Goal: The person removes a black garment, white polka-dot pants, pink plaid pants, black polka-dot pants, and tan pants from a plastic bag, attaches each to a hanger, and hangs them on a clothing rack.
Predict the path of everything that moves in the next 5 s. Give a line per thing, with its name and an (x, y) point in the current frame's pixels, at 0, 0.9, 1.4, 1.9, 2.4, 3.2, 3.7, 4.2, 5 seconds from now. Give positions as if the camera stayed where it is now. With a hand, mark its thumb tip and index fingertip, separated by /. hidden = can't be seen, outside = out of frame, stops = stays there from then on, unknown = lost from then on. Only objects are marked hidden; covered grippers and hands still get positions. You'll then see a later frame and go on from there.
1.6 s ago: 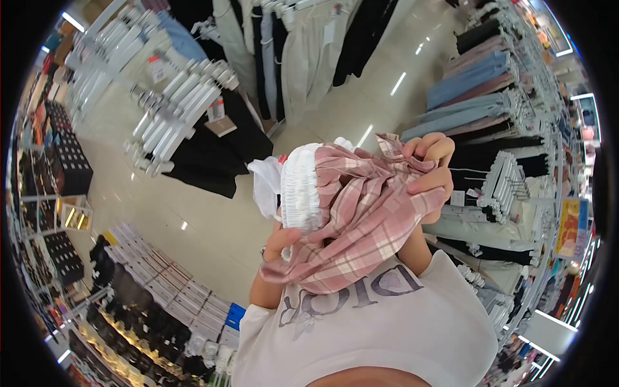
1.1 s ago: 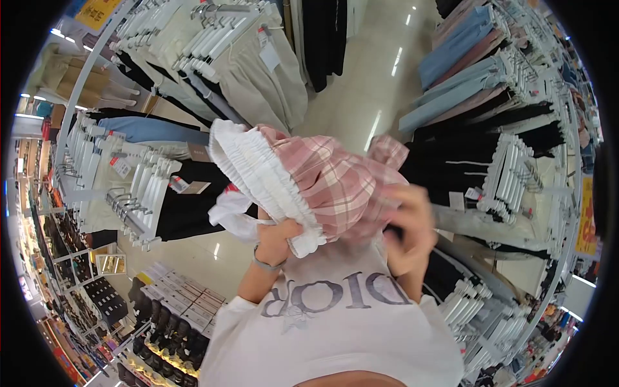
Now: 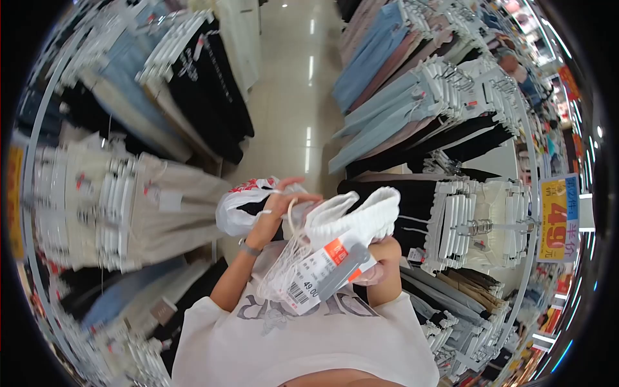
pink plaid pants: (343, 232) (357, 102) (367, 63) (380, 31) (385, 27) (397, 8) (401, 8) (393, 7) (366, 9)
white plastic bag with red logo: (247, 205) (272, 85) (340, 42) (360, 6) (377, 12) outside outside outside (359, 9)
white clip hanger: hidden (430, 84) (430, 84) (430, 84) (427, 84) (391, 17) (393, 10) (385, 12) (368, 2)
left hand: (286, 203)/(302, 182) (288, 89)/(293, 108) (333, 49)/(342, 52) (366, 11)/(368, 19) (372, 6)/(369, 17) outside/(385, 4) outside/(390, 5) (378, 2)/(382, 6) outside
right hand: (366, 261)/(347, 227) (426, 129)/(416, 100) (424, 93)/(416, 75) (408, 64)/(411, 63) (416, 60)/(424, 64) (399, 10)/(404, 13) (400, 5)/(406, 11) (407, 11)/(403, 11) (380, 27)/(388, 29)

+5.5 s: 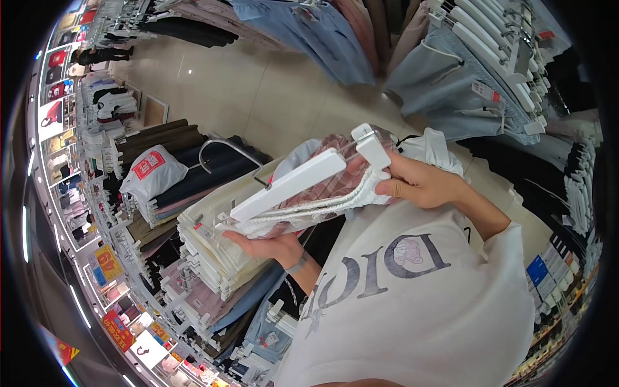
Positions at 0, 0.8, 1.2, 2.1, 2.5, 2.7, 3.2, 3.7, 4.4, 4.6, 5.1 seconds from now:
pink plaid pants: (324, 189) (381, 123) (361, 146) (385, 149) (379, 139) (382, 126) (424, 133) (442, 129) (436, 94) stops
white plastic bag with red logo: (295, 160) (270, 209) (275, 241) (302, 222) (316, 206) (338, 194) (408, 117) (399, 92) (322, 86) (291, 105) (218, 122)
white clip hanger: (290, 184) (344, 155) (300, 202) (360, 185) (384, 170) (408, 166) (473, 117) (482, 100) (468, 68) stops
left hand: (225, 234)/(229, 206) (273, 270)/(252, 240) (315, 252)/(298, 214) (372, 196)/(352, 168) (402, 180)/(381, 156) (424, 180)/(406, 148) (392, 103)/(360, 71) (414, 66)/(403, 47) (341, 123)/(358, 68) (308, 138)/(336, 86) (204, 137)/(204, 115)
right hand: (378, 187)/(357, 160) (365, 183)/(362, 168) (334, 237)/(341, 216) (421, 181)/(415, 170) (414, 183)/(412, 156) (420, 174)/(424, 154) (532, 168)/(526, 159) (529, 144)/(521, 138) (368, 120)/(355, 112) (336, 133)/(329, 130) (250, 116)/(250, 110)

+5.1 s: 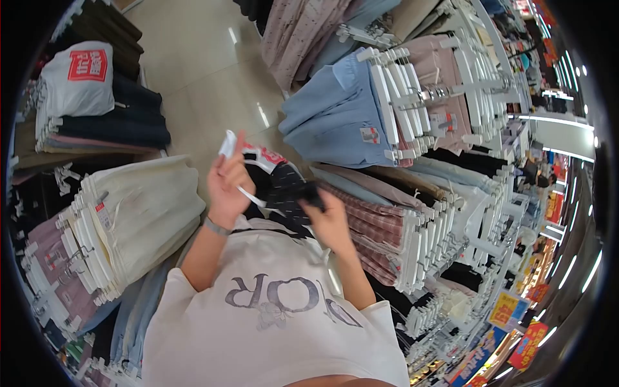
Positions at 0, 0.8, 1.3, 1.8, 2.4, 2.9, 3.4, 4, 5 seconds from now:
white plastic bag with red logo: (256, 163) (202, 166) (147, 92) (174, 22) (138, 14) (92, 20) (61, 69) (59, 78) (150, 1)
black polka-dot pants: (290, 192) (344, 192) (205, 57) (242, 24) (206, 10) outside (90, 18) (74, 39) (115, 18)
left hand: (223, 158)/(243, 134) (241, 174)/(247, 163) (194, 81)/(208, 74) (173, 20)/(181, 16) outside outside (75, 33)/(71, 41) (68, 50)/(64, 68) (113, 9)/(114, 22)

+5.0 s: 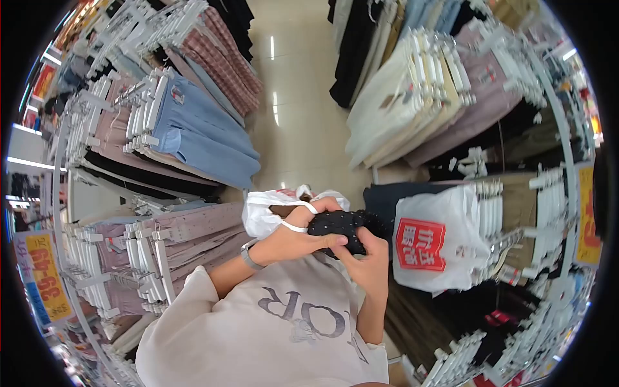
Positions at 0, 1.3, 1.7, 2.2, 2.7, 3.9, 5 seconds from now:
white plastic bag with red logo: (280, 208) (209, 44) outside outside outside (197, 13) (308, 26)
black polka-dot pants: (343, 230) (253, 43) outside outside outside outside (257, 22)
left hand: (344, 242)/(341, 218) (248, 31)/(244, 28) outside outside outside outside (282, 19)/(276, 39)
right hand: (330, 246)/(342, 236) (284, 49)/(280, 49) (296, 3)/(296, 6) (296, 0)/(301, 1) outside outside (213, 16)/(216, 27)

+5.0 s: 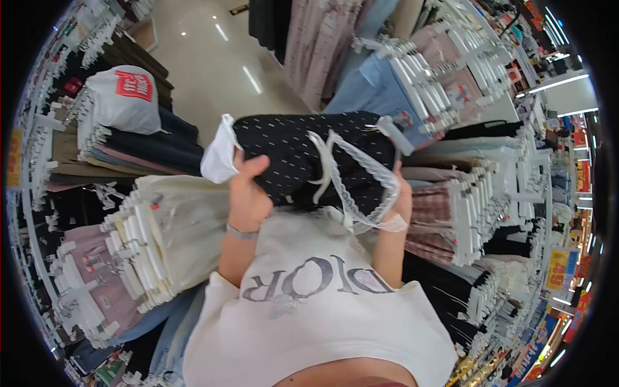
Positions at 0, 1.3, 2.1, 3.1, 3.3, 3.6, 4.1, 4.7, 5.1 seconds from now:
white plastic bag with red logo: (221, 153) outside outside outside outside outside outside outside outside
black polka-dot pants: (309, 160) outside outside outside outside outside outside outside outside
left hand: (264, 157)/(259, 129) outside outside outside outside outside outside outside outside
right hand: (396, 165)/(377, 149) outside outside outside outside outside outside outside outside

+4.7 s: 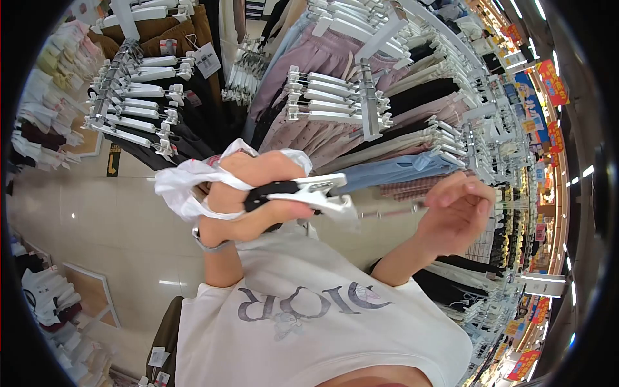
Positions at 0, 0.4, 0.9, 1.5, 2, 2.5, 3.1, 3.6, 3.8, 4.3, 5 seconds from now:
white plastic bag with red logo: (198, 186) (174, 187) (150, 209) (147, 200) (156, 190) (159, 181) (217, 224) (229, 196) (232, 192) (236, 206) (243, 203)
black polka-dot pants: (271, 198) (249, 202) (242, 185) (234, 188) (259, 188) (299, 193) (325, 215) (317, 219) (338, 220) (370, 204) (373, 188)
white clip hanger: (324, 201) (318, 184) (318, 161) (313, 172) (321, 148) (389, 174) (336, 201) (330, 198) (345, 197) (354, 184) (343, 177)
left hand: (304, 215)/(302, 190) (246, 195)/(248, 155) (160, 142)/(166, 109) (149, 142)/(172, 112) (153, 121)/(182, 104) (186, 109)/(192, 93) (347, 212)/(344, 151) (346, 193)/(338, 166) (358, 200)/(350, 174) (358, 196)/(347, 173) (360, 191)/(339, 172)
right hand: (470, 199)/(452, 187) (304, 226)/(301, 211) (308, 217)/(305, 196) (297, 221)/(287, 194) (337, 237)/(329, 226) (403, 230)/(385, 223) (353, 220)/(363, 212) (378, 224)/(389, 214) (383, 212)/(387, 202) (387, 196)/(387, 181) (375, 182)/(386, 164)

